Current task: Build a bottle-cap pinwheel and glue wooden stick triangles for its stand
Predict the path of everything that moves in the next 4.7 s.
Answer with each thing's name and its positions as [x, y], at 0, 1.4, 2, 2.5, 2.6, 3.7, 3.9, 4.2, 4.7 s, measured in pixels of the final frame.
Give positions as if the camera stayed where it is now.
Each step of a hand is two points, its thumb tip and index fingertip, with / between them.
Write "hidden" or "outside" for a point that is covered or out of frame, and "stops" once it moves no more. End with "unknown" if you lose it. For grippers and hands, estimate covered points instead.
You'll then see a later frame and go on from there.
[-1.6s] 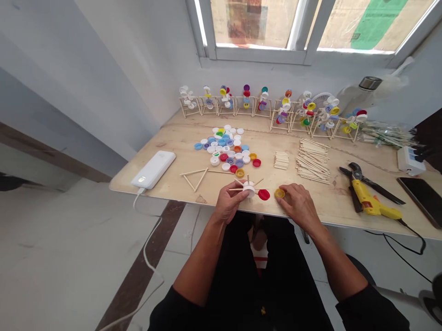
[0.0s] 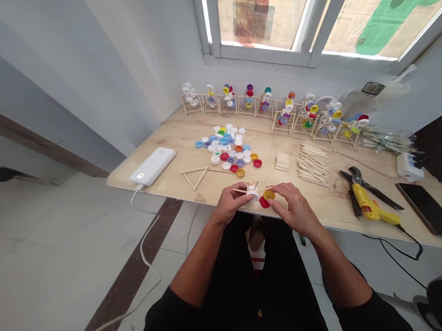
white pinwheel hub with wooden spokes and red cap: [252, 192] [254, 194] [257, 198] [260, 191] [259, 191] [232, 181] [231, 180] [229, 179] [237, 182]
yellow bottle cap: [269, 195] [270, 202] [270, 209] [269, 204] [268, 204] [244, 190] [242, 188] [241, 187] [248, 190]
white bottle cap: hidden hidden hidden hidden hidden hidden [247, 155] [253, 158] [260, 191]
left hand: [254, 198]/[251, 193] [256, 198]/[254, 191] [260, 200]/[259, 195] [255, 196]/[256, 185] [255, 197]/[255, 186] [230, 180]/[230, 180] [228, 179]/[230, 179] [227, 179]/[228, 180] [236, 182]/[234, 179]
right hand: [269, 202]/[266, 193] [275, 197]/[268, 190] [267, 198]/[267, 202] [268, 192]/[267, 196] [266, 192]/[265, 196] [255, 163]/[253, 162] [249, 162]/[247, 161] [251, 165]/[249, 167] [266, 192]/[263, 189]

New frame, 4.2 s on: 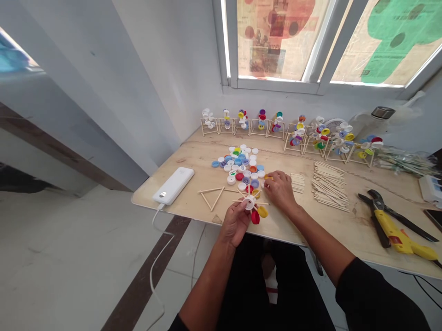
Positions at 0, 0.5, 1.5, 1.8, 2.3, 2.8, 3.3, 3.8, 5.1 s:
white pinwheel hub with wooden spokes and red cap: [249, 202] [256, 205] [280, 231] [282, 233] [271, 228] [254, 200] [264, 202] [283, 214] [276, 209]
yellow bottle cap: [262, 211] [268, 214] [292, 252] [294, 257] [280, 229] [268, 208] [278, 210] [297, 227] [289, 218]
white bottle cap: [268, 179] [278, 214] [283, 217] [283, 217] [283, 217] [280, 214] [288, 212] [299, 215] [299, 216]
left hand: [248, 202]/[248, 202] [256, 206]/[253, 202] [285, 236]/[284, 227] [287, 241]/[287, 232] [273, 230]/[271, 223] [255, 202]/[254, 200] [263, 203]/[261, 201] [284, 217]/[281, 210] [276, 211]/[272, 205]
right hand: [267, 186]/[265, 188] [285, 216]/[281, 212] [285, 238]/[282, 229] [287, 241]/[284, 233] [279, 236]/[276, 226] [284, 220]/[283, 211] [288, 217]/[285, 209] [299, 221]/[295, 212] [405, 248]/[395, 229]

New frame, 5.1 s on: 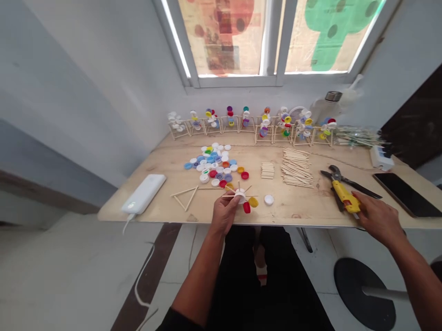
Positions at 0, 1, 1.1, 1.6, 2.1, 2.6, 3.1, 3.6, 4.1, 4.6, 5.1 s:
yellow hot glue gun: [346, 198] [293, 213] [283, 215] [276, 216] [270, 216] [270, 216] [268, 217] [270, 216] [269, 216] [272, 216] [310, 210]
right hand: [358, 208]/[350, 194] [282, 222]/[281, 213] [278, 223]/[276, 213] [272, 223]/[272, 221] [267, 222]/[270, 225] [268, 221]/[270, 225] [267, 221]/[270, 226] [267, 220]/[271, 226] [268, 220]/[271, 226] [270, 220]/[273, 226] [291, 212]/[291, 205]

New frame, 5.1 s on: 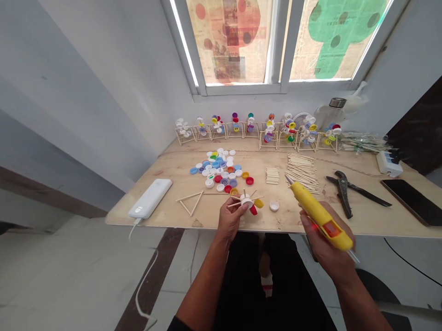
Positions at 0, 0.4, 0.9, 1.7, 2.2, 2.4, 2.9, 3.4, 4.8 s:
white bottle cap: [274, 206] [274, 206] [274, 206] [274, 206] [274, 200] [273, 194] [266, 194] [262, 195] [263, 200]
yellow hot glue gun: [321, 217] [315, 224] [357, 201] [354, 202] stops
right hand: [301, 218]/[301, 212] [310, 229]/[308, 219] [360, 209]/[358, 199] [297, 211]/[294, 202] [273, 204]/[273, 198] [274, 200]/[272, 191] [267, 199]/[263, 190] [265, 200]/[259, 191] [264, 205]/[260, 197]

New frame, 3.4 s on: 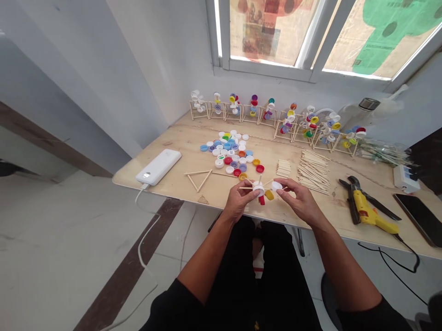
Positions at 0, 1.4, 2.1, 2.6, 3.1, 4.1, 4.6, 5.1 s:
white pinwheel hub with wooden spokes and red cap: [258, 188] [258, 189] [260, 194] [261, 192] [260, 189] [243, 183] stops
yellow bottle cap: [269, 195] [268, 198] [266, 207] [263, 208] [259, 203] [243, 196] stops
white bottle cap: [276, 186] [275, 191] [275, 201] [274, 207] [270, 204] [253, 194] stops
red bottle cap: [260, 168] [260, 168] [260, 168] [260, 168] [260, 168] [258, 169] [264, 186] [267, 191]
left hand: [261, 193]/[256, 189] [261, 193]/[256, 189] [262, 195]/[259, 189] [260, 195]/[260, 187] [258, 196]/[257, 187] [243, 185]/[244, 184] [242, 184]/[243, 184] [239, 183]/[243, 183]
right hand: [278, 191]/[273, 181] [276, 196]/[271, 187] [273, 193]/[268, 188] [264, 194]/[265, 195] [264, 193]/[263, 190] [260, 169]/[256, 166] [265, 186]/[261, 186] [263, 180]/[259, 173]

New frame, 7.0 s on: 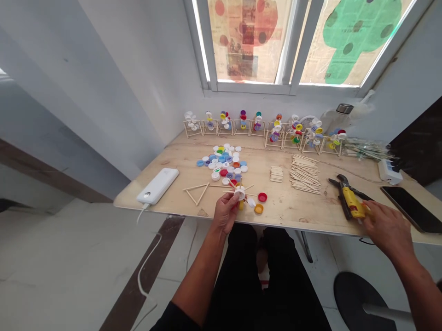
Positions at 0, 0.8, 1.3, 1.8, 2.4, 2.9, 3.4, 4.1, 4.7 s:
yellow hot glue gun: [353, 203] [346, 205] [281, 215] [271, 215] [269, 214] [272, 214] [287, 209] [354, 205] [352, 206]
right hand: [368, 215]/[363, 203] [339, 213]/[342, 209] [277, 220]/[278, 219] [268, 220]/[272, 223] [267, 219]/[272, 224] [269, 218]/[275, 224] [283, 214]/[288, 218] [360, 213]/[354, 203] [364, 218]/[357, 199]

